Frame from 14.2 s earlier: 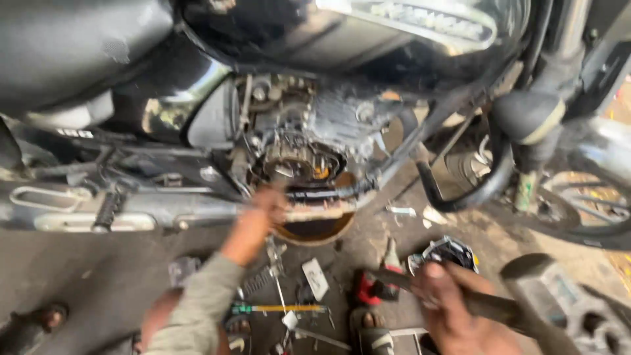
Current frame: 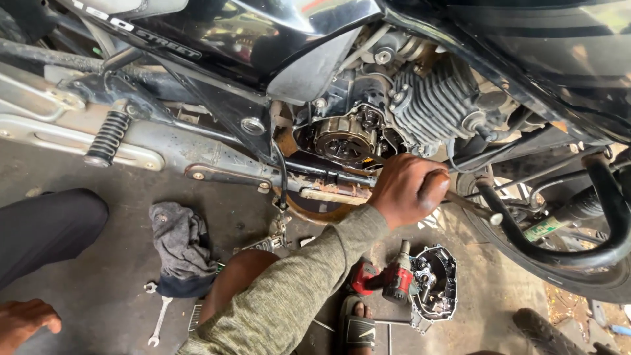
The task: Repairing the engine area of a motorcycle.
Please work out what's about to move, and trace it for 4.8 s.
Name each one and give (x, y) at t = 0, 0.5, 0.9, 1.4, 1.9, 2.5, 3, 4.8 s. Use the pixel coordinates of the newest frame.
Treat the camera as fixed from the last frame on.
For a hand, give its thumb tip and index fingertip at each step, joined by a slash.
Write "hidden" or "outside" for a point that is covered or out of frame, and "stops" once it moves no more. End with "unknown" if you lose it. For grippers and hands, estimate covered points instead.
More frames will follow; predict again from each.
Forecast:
long steel chisel: (434, 191) (429, 189) (428, 200) (429, 199) (428, 194) (415, 186) (405, 186) (441, 217)
sledge hammer with metal handle: hidden (555, 277) (509, 293) (454, 311) (399, 265) (410, 260) (448, 259) outside
left hand: (444, 177)/(435, 191) (434, 180)/(433, 179) (441, 188)/(429, 199) (438, 185)/(427, 195) (437, 178)/(430, 185) (422, 171)/(418, 174) (415, 167)/(410, 172) (456, 216)/(435, 229)

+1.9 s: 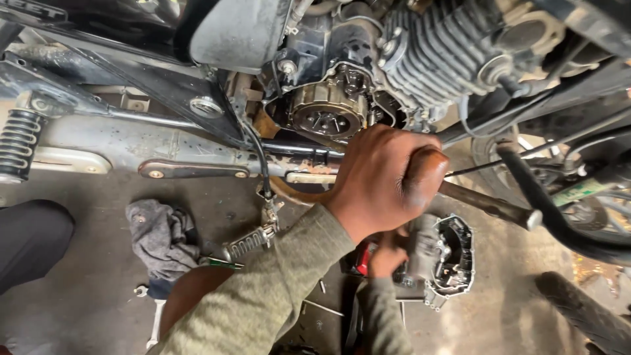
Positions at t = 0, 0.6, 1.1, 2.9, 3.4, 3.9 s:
long steel chisel: (429, 182) (411, 171) (400, 170) (451, 201) (464, 214) (467, 207)
sledge hammer with metal handle: (409, 247) (419, 243) (461, 248) outside outside outside
left hand: (439, 161)/(432, 168) (420, 152)/(416, 155) (411, 146)/(407, 151) (470, 200)/(444, 216) (480, 202)/(458, 206) (480, 193)/(454, 201)
right hand: (384, 226)/(383, 226) (426, 224)/(410, 224) (456, 221)/(446, 232) (549, 354)/outside unknown

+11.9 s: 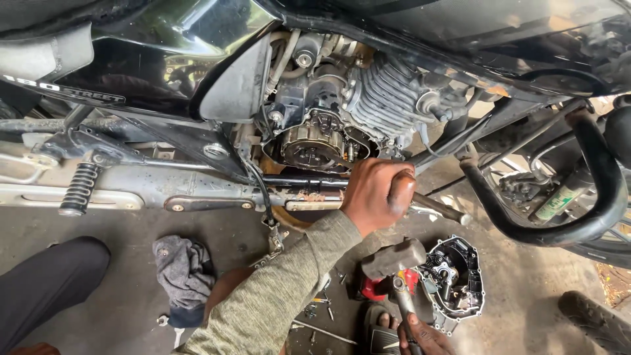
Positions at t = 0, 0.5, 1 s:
long steel chisel: (404, 195) (399, 184) (367, 171)
sledge hammer with metal handle: (399, 281) (429, 269) (470, 252)
left hand: (409, 179)/(402, 189) (398, 170)/(397, 176) (365, 153)/(365, 169)

